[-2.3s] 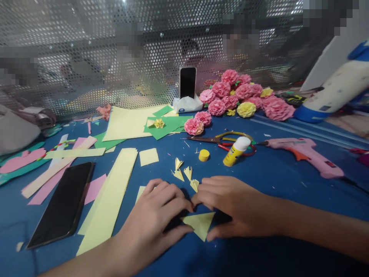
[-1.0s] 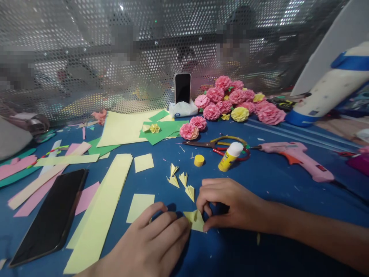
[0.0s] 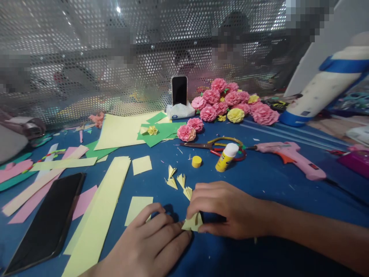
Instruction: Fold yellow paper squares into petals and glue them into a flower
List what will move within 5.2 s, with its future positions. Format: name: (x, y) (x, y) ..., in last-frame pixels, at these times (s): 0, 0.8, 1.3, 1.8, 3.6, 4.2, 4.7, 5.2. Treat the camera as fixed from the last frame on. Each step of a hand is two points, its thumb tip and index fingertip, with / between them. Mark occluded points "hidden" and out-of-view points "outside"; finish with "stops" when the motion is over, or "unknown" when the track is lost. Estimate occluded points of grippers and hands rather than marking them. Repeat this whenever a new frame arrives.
left hand: (184, 243)/(192, 233) (183, 240)/(191, 232) (180, 236)/(190, 228) (183, 237)/(192, 227) (173, 215)/(175, 225) (186, 240)/(196, 236) (194, 244)/(204, 244) (200, 241)/(206, 244)
right hand: (197, 230)/(192, 222) (193, 225)/(194, 225) (194, 217)/(195, 221) (194, 214)/(196, 218) (205, 232)/(199, 232) (199, 221)/(200, 228) (197, 214)/(198, 214) (195, 215)/(195, 215)

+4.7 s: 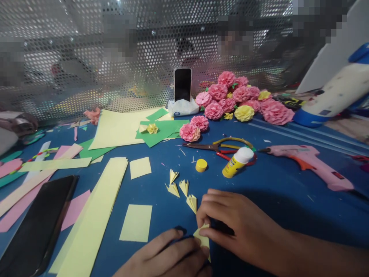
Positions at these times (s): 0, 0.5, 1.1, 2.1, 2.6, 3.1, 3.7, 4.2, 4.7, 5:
folded yellow paper petal: (202, 239) (202, 238) (204, 236) (205, 235) (199, 226) (200, 225) (195, 224) (195, 224) (196, 223) (196, 221)
left hand: (199, 272)/(210, 266) (207, 268)/(213, 267) (187, 248)/(198, 240) (187, 260)/(197, 237) (188, 262)/(200, 239) (183, 259)/(199, 239) (185, 260)/(197, 240) (185, 253)/(201, 238) (187, 252)/(199, 239) (188, 245)/(196, 235)
right hand: (201, 227)/(203, 229) (199, 230)/(199, 230) (209, 226)/(208, 235) (218, 247)/(221, 250) (211, 236)/(211, 234) (208, 232)/(204, 223) (193, 216)/(200, 219) (195, 217)/(197, 218) (197, 216)/(197, 216) (207, 239)/(201, 232)

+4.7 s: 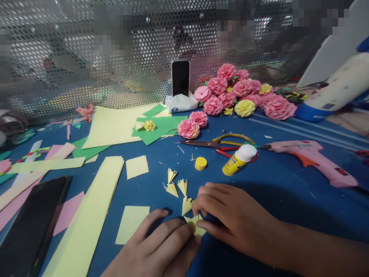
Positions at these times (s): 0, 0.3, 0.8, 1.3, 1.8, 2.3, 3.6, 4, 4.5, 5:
folded yellow paper petal: (196, 225) (196, 223) (196, 225) (197, 226) (198, 232) (201, 236) (201, 234) (203, 237) (199, 228) (196, 228)
left hand: (187, 259)/(199, 241) (188, 251)/(196, 237) (189, 253)/(196, 240) (192, 270)/(202, 241) (181, 269)/(192, 251) (191, 270)/(203, 250) (183, 267)/(195, 255) (185, 268)/(199, 256) outside/(202, 260) (193, 273)/(207, 260)
right hand: (196, 218)/(196, 218) (208, 244)/(201, 235) (210, 228)/(209, 230) (199, 225)/(199, 220) (214, 245)/(214, 244) (202, 227)/(200, 219) (212, 239)/(206, 235) (211, 236)/(207, 230) (211, 231)/(208, 230) (199, 220)/(201, 222)

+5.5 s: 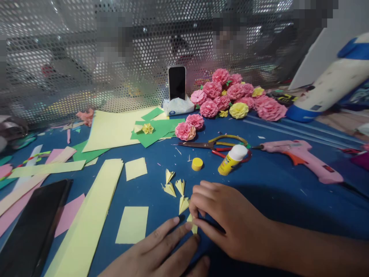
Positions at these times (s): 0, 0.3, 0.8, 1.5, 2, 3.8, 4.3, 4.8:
folded yellow paper petal: (193, 224) (192, 224) (193, 222) (186, 210) (176, 201) stops
yellow paper square: (132, 225) (132, 225) (132, 225) (132, 225) (133, 224) (200, 265) (198, 269) (199, 268)
left hand: (189, 272)/(205, 259) (188, 273)/(202, 257) (189, 264)/(196, 254) (183, 264)/(195, 244) (132, 225)/(132, 209) unknown
right hand: (195, 217)/(196, 219) (196, 216)/(196, 217) (209, 231)/(199, 235) (208, 211)/(201, 218) (208, 216)/(202, 223) (215, 263)/(207, 267) (215, 265)/(207, 270) (217, 267)/(210, 269)

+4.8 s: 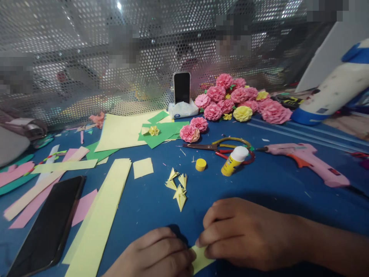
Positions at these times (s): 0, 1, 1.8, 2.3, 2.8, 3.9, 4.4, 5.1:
yellow paper square: (201, 258) (199, 258) (198, 257) (198, 259) (198, 248) (207, 260) (207, 261) (204, 263)
left hand: (191, 265)/(198, 262) (183, 270)/(191, 262) (181, 268)/(189, 261) outside/(187, 254) (187, 230)/(184, 239) (187, 266)/(195, 263) unknown
right hand: (218, 258)/(212, 261) (217, 259)/(208, 260) (216, 243)/(227, 256) outside/(205, 245) (209, 246)/(231, 250) (221, 275)/(216, 257) (222, 273)/(216, 260) outside/(191, 254)

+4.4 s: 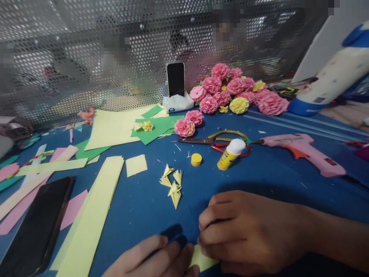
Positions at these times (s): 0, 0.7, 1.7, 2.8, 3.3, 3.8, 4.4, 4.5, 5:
yellow paper square: (203, 259) (200, 261) (205, 263) (193, 252) (193, 245) (196, 251) (195, 248) stops
right hand: (218, 271)/(212, 258) outside/(186, 252) (203, 252)/(204, 247) (196, 261)/(177, 231) (198, 228)/(188, 220) (206, 246)/(196, 245) (207, 240)/(200, 244) (207, 242)/(200, 244) (208, 245)/(198, 246)

